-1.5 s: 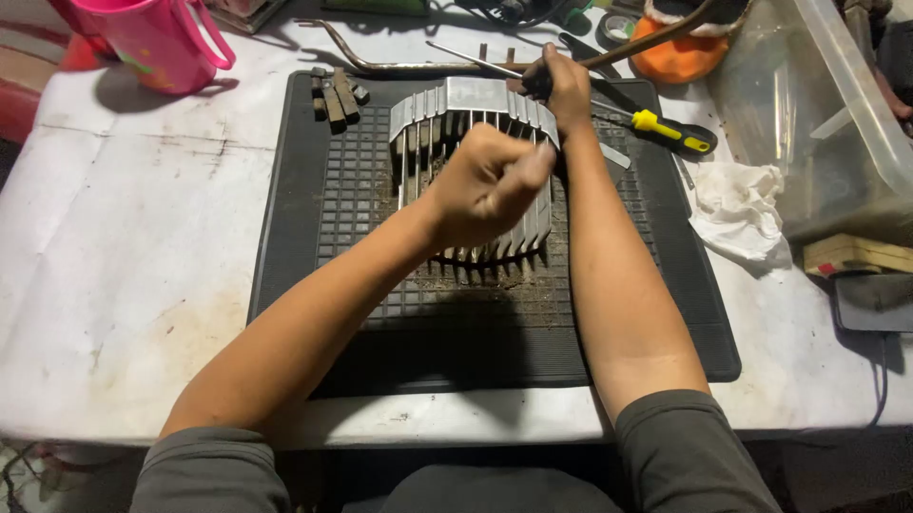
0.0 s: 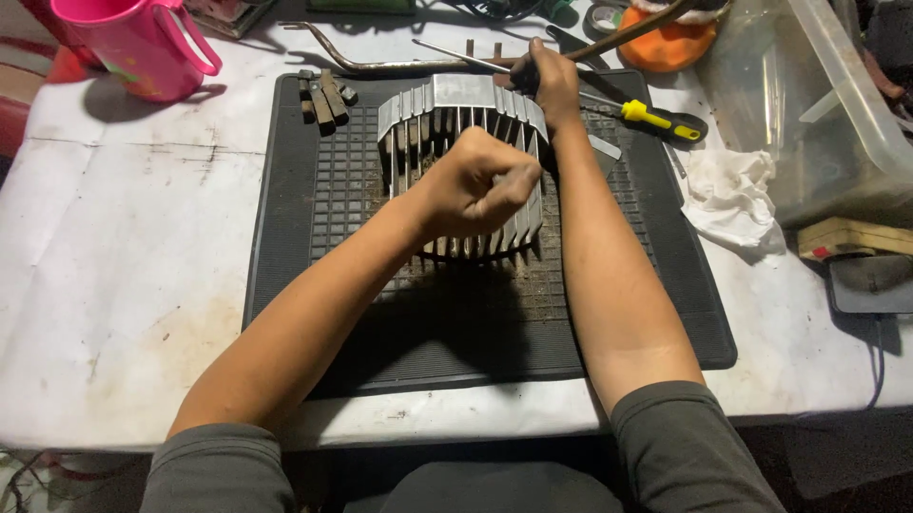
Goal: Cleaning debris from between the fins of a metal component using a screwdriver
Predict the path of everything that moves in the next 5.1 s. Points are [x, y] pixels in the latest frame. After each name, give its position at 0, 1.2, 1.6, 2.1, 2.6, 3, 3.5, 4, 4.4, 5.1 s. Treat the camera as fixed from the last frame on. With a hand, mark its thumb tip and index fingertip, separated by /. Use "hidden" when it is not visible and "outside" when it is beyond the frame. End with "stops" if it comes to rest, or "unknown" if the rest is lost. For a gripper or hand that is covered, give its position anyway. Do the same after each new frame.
orange-handled screwdriver: [502, 180] [497, 157] [461, 106] [465, 105] [452, 102] [434, 52] [459, 26] [466, 52] [474, 64] [481, 37]
left hand: [514, 175]/[483, 201] [511, 152]/[502, 169] [482, 77]/[461, 133] [499, 75]/[462, 134] [482, 71]/[457, 131] [457, 24]/[447, 69] [478, 15]/outside [425, 95]/[443, 83] [422, 96]/[440, 85] [422, 103]/[434, 92]
right hand: [532, 38]/[512, 72] [535, 40]/[515, 72] [536, 40]/[517, 72] [538, 39]/[533, 71] [539, 39]/[521, 71] [533, 12]/[521, 4] [474, 75]/[482, 84] [449, 11]/[460, 34] [471, 7]/[475, 28] [474, 25]/[469, 5]

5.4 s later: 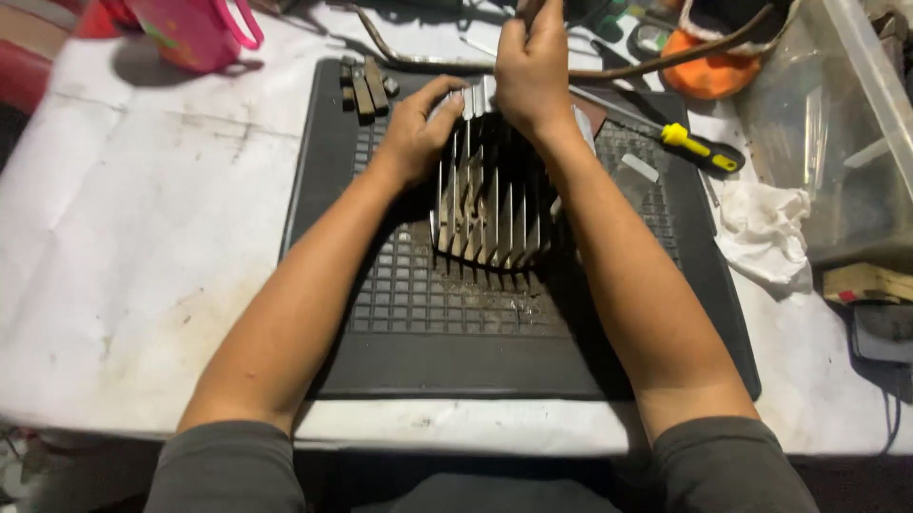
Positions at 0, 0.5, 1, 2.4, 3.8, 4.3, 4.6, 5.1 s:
orange-handled screwdriver: [525, 36] [530, 32] [530, 27] [522, 32] [531, 80] [503, 77] [507, 65] [502, 67]
right hand: [519, 24]/[520, 14] [514, 21]/[509, 4] [517, 24]/[516, 17] [508, 28]/[510, 18] [558, 9]/[521, 97] [514, 13]/[504, 107] outside/[502, 63] [506, 1]/[495, 81]

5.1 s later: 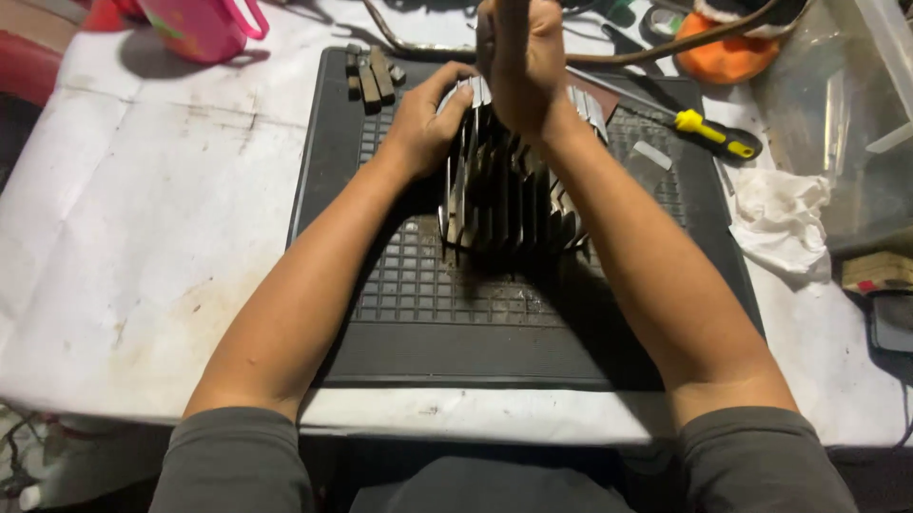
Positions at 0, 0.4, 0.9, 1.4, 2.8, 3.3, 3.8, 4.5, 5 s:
orange-handled screwdriver: [502, 50] [515, 43] [509, 42] hidden [512, 58] [520, 45] [522, 47] [532, 37] hidden
right hand: outside/[496, 65] outside/[517, 55] outside/[524, 40] outside/[513, 31] outside/[522, 58] [512, 16]/[508, 76] [517, 1]/[513, 48] outside/[509, 34] outside/[523, 41]

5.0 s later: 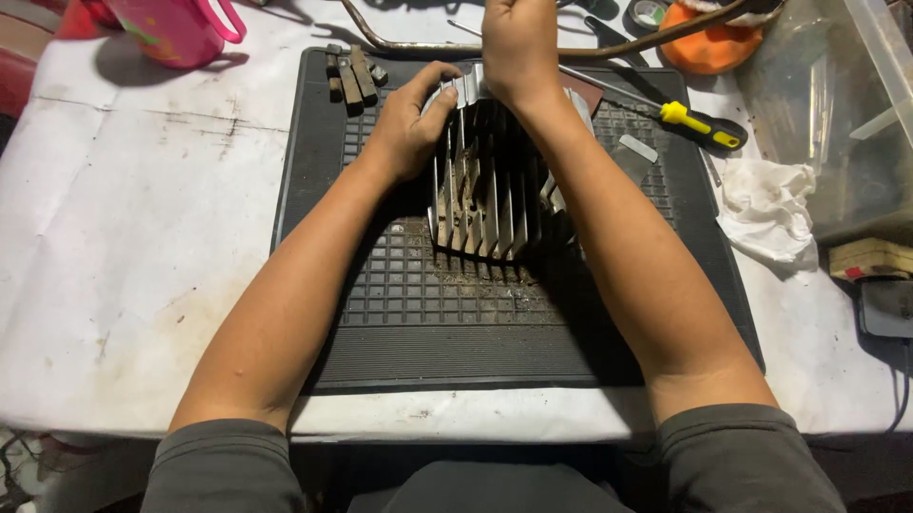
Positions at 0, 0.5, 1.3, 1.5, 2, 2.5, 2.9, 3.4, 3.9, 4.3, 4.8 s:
orange-handled screwdriver: hidden hidden [523, 34] [498, 83] [534, 278] [518, 279] [514, 284] [511, 264] [505, 277] [506, 285] [504, 288]
right hand: outside/[507, 35] outside/[503, 35] outside/[497, 66] [489, 56]/[487, 104] [514, 341]/[544, 316] [511, 357]/[542, 355] [516, 400]/[520, 362] [497, 343]/[522, 338] [482, 357]/[506, 353] [490, 365]/[510, 366] [491, 394]/[502, 369]

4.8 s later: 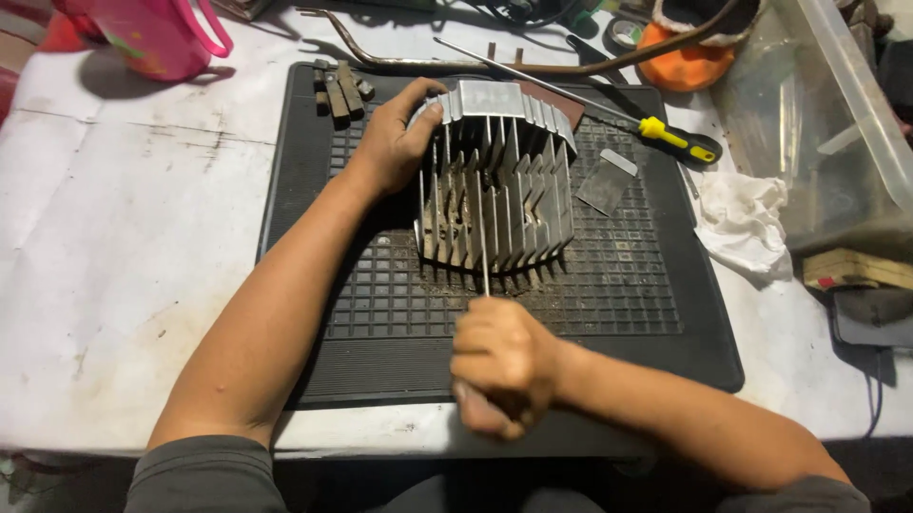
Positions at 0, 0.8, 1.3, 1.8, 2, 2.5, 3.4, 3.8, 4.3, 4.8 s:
orange-handled screwdriver: [486, 299] [492, 296] [493, 300] [485, 296] [488, 304] [494, 304] [487, 287] [486, 274] stops
right hand: [474, 405]/[485, 380] [467, 390]/[494, 378] [472, 390]/[498, 381] [472, 393]/[483, 376] [459, 398]/[489, 386] [475, 418]/[502, 389] [460, 373]/[488, 362] [461, 365]/[488, 350] [478, 379]/[491, 357] [470, 368]/[498, 354]

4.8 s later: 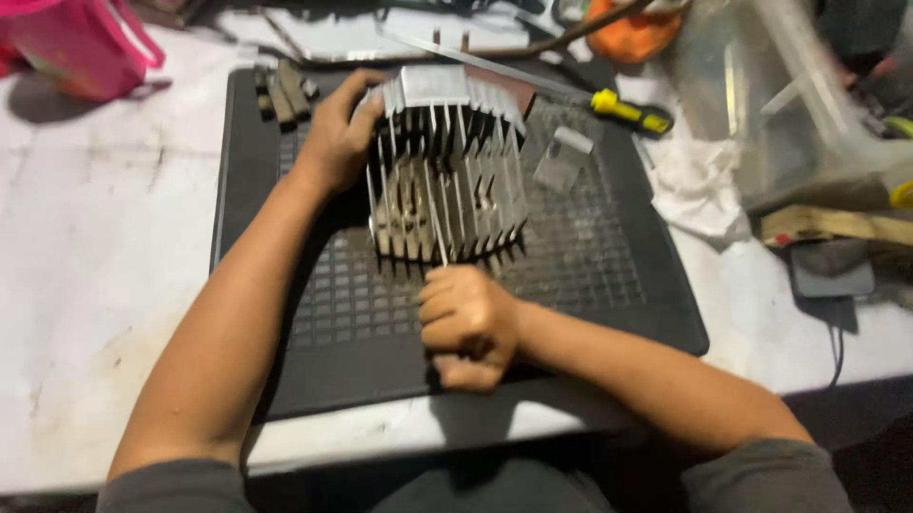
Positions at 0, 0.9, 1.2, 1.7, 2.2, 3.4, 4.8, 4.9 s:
orange-handled screwdriver: [447, 266] [453, 265] [452, 208] [448, 136] [453, 158] [441, 154] [442, 144] [436, 148]
right hand: [433, 362]/[462, 344] [448, 366]/[464, 347] [439, 261]/[462, 274] [459, 116]/[489, 152] [475, 118]/[509, 172] [446, 146]/[487, 179] [451, 133]/[446, 169] [436, 140]/[479, 165]

